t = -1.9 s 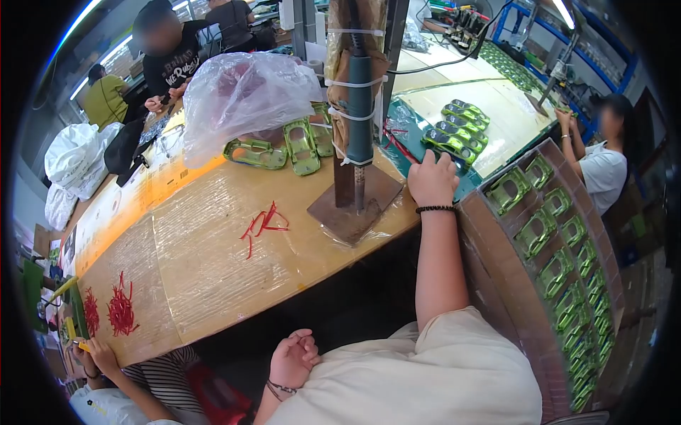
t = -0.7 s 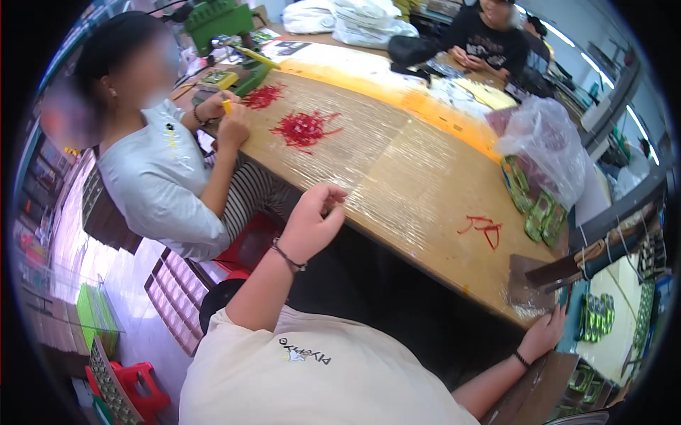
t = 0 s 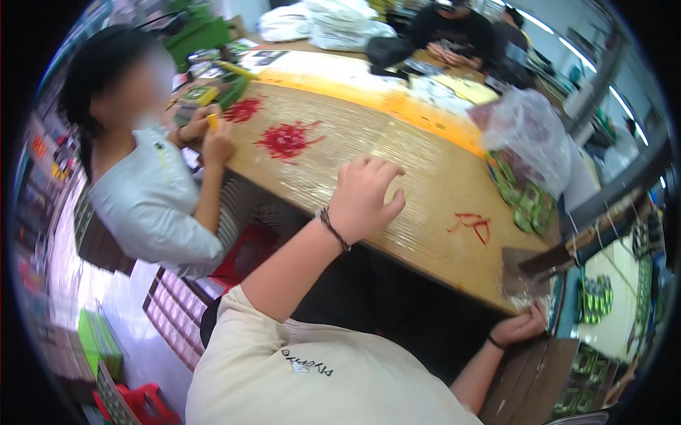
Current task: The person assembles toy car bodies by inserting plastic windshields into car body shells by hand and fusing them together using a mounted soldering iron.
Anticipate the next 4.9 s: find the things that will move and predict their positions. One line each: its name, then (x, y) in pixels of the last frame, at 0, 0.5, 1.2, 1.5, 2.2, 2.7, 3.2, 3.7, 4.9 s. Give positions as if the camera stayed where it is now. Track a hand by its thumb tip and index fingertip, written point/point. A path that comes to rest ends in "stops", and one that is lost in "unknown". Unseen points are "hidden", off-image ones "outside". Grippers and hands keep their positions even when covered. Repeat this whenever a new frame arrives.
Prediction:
green toy car shell with black hood: (504, 178) (504, 178) (504, 178) (504, 178) (504, 178) (490, 202) (454, 181) (429, 172) (386, 202)
green toy car shell: (527, 207) (527, 207) (527, 207) (527, 207) (527, 207) (508, 210) (473, 190) (452, 161) (409, 180)
green toy car shell: (542, 214) (542, 214) (542, 214) (542, 214) (541, 216) (530, 213) (498, 194) (470, 183) (435, 176)
left hand: (399, 191)/(402, 176) (498, 189)/(516, 174) (505, 208)/(531, 196) (526, 201)/(547, 205) (519, 202)/(536, 216) (509, 198)/(523, 213) (474, 174)/(495, 194) (440, 165)/(461, 184) (398, 184)/(438, 189)
right hand: (534, 311)/(532, 305) (530, 315)/(534, 308) (529, 314)/(531, 308) (529, 314)/(532, 308) (530, 314)/(533, 307) (527, 316)/(532, 307) (524, 317)/(532, 308) (525, 316)/(533, 306) (554, 290)/(559, 287)

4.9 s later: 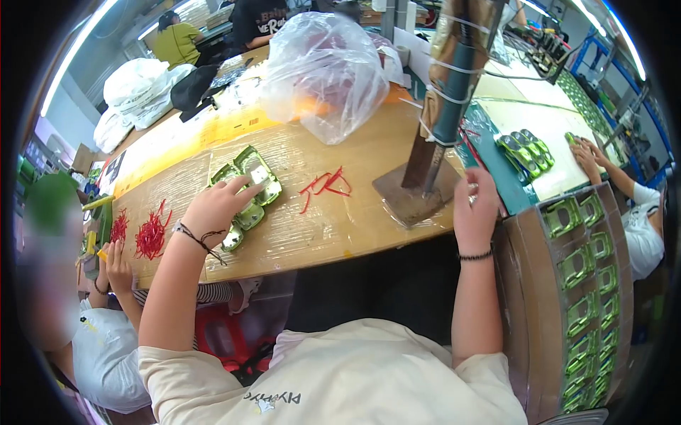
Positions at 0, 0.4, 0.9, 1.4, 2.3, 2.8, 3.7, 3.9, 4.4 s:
green toy car shell with black hood: (229, 235) (218, 219) (210, 228) stops
left hand: (224, 213)/(260, 188) (212, 238)/(223, 225) (214, 249)/(218, 236) (213, 249)/(216, 235) stops
right hand: (461, 182)/(465, 174) (447, 136)/(447, 136) (418, 116)/(416, 103) (416, 98)/(415, 92) (402, 120)/(399, 111) (448, 115)/(442, 109) (446, 124)/(437, 116) (439, 129)/(430, 124) (437, 124)/(436, 125)

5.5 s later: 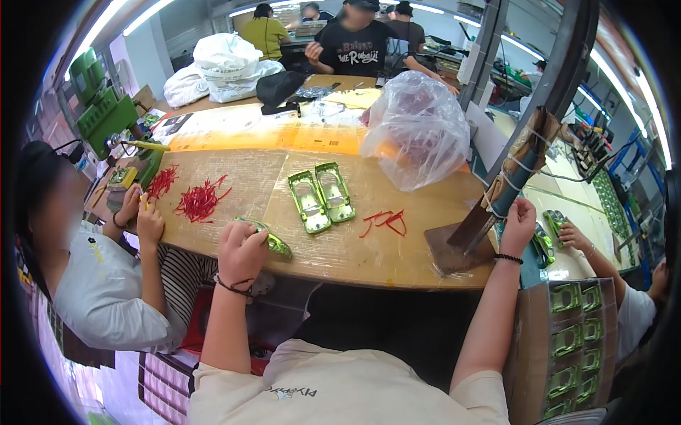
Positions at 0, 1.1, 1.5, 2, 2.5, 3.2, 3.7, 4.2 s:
green toy car shell with black hood: (266, 238) (304, 264) (351, 323) (366, 337) (370, 309) (378, 311) stops
left hand: (263, 238)/(264, 233) (308, 281)/(296, 244) (360, 339)/(355, 306) (364, 348)/(370, 321) (370, 324)/(382, 294) (376, 325)/(387, 293) (376, 329)/(390, 298) (374, 330)/(392, 301)
right hand: (514, 204)/(516, 199) (495, 287)/(499, 284) (373, 316)/(375, 309) (379, 326)/(380, 322) (395, 304)/(401, 300) (408, 301)/(419, 302) (408, 303)/(419, 296) (401, 309)/(411, 308)

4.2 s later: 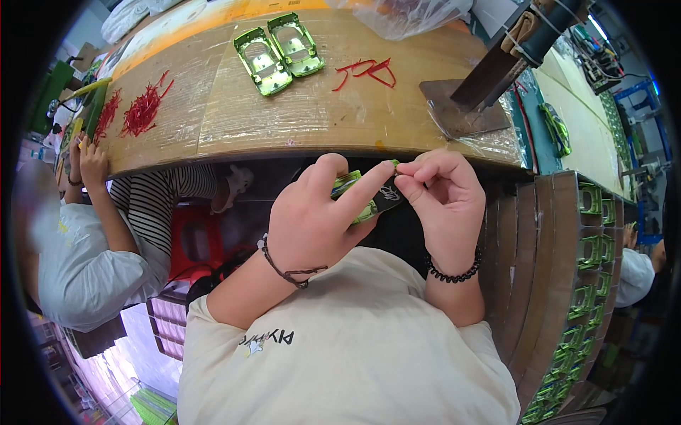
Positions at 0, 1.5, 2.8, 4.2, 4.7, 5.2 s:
green toy car shell with black hood: (367, 192) (356, 251) (370, 223) (390, 194) (390, 189) (394, 196)
left hand: (363, 214)/(385, 167) (346, 263)/(366, 240) (369, 244)/(380, 207) (396, 215)/(391, 172) (401, 208)/(387, 169) (399, 215)/(394, 176)
right hand: (401, 180)/(416, 177) (366, 248)/(374, 248) (536, 91)/(535, 92) (411, 200)/(418, 195) (416, 201)/(422, 196) (420, 203)/(421, 192)

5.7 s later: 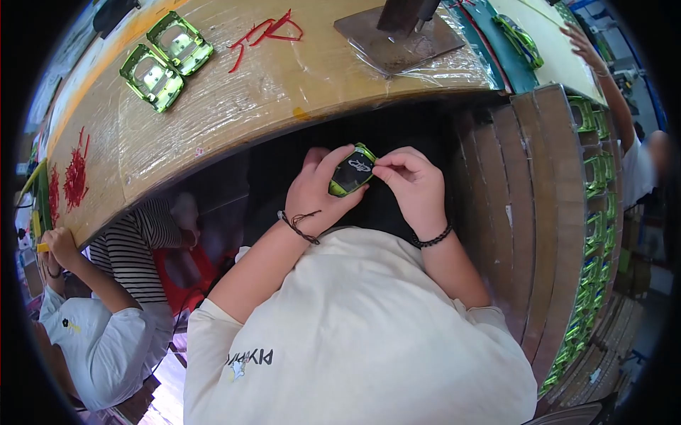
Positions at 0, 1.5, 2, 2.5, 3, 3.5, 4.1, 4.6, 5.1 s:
green toy car shell with black hood: (350, 171) (348, 168) (346, 165) (346, 164) (344, 162) (345, 164) (345, 163) (345, 164) (338, 160)
left hand: (360, 190)/(349, 146) (353, 186)/(341, 144) (355, 182)/(342, 142) (355, 182)/(338, 143) (353, 182)/(336, 142) (355, 183)/(337, 143) (354, 183)/(334, 141) (354, 183)/(335, 141) (353, 174)/(328, 135)
right hand: (379, 168)/(380, 162) (377, 160)/(376, 160) (377, 158)/(376, 153) (378, 154)/(375, 152) (373, 149)/(370, 152) (372, 152)/(371, 156) (374, 151)/(370, 155) (371, 153)/(369, 158) (357, 174)/(358, 153)

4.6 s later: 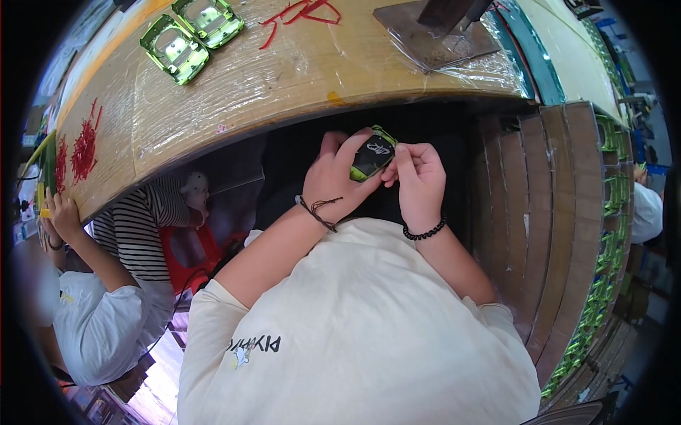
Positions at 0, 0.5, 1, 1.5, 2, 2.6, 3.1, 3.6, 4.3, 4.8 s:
green toy car shell with black hood: (371, 155) (365, 151) (366, 155) (348, 155) (354, 175) (449, 148) (454, 196) (413, 180) (290, 148) (371, 140)
left hand: (378, 176)/(363, 132) (379, 167)/(358, 124) (379, 171)/(357, 130) (361, 186)/(340, 157) (360, 208)/(343, 156) unknown
right hand: (400, 148)/(396, 152) (383, 167)/(386, 146) (369, 187)/(393, 138) (340, 190)/(339, 148) (342, 205)/(340, 167) (468, 182)/(508, 97) (492, 224)/(521, 111) (420, 231)/(485, 158) (329, 296)/outside (411, 191)/(444, 19)

